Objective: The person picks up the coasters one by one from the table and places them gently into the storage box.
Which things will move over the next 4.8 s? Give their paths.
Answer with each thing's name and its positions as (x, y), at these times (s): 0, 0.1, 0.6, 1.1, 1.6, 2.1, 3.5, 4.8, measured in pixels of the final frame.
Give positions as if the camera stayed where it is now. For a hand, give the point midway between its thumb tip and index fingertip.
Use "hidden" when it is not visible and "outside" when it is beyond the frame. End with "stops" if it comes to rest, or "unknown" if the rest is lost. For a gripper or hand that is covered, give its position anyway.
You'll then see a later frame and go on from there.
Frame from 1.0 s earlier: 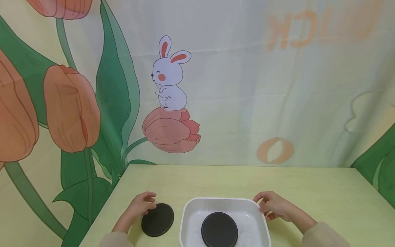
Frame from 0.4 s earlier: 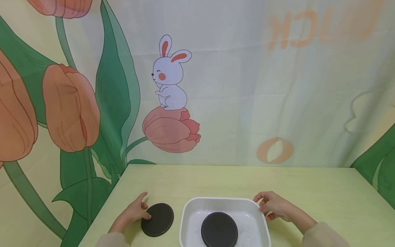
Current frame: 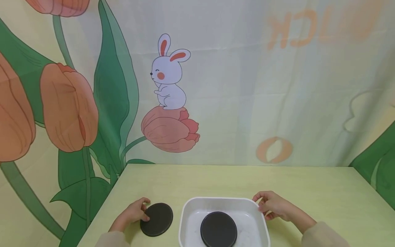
round black coaster: (157, 220) (156, 220) (157, 220) (157, 219) (158, 219) (156, 213) (200, 216) (218, 225)
left hand: (153, 204) (153, 204) (154, 205) (153, 203) (151, 201) (150, 197) (190, 196) (207, 205)

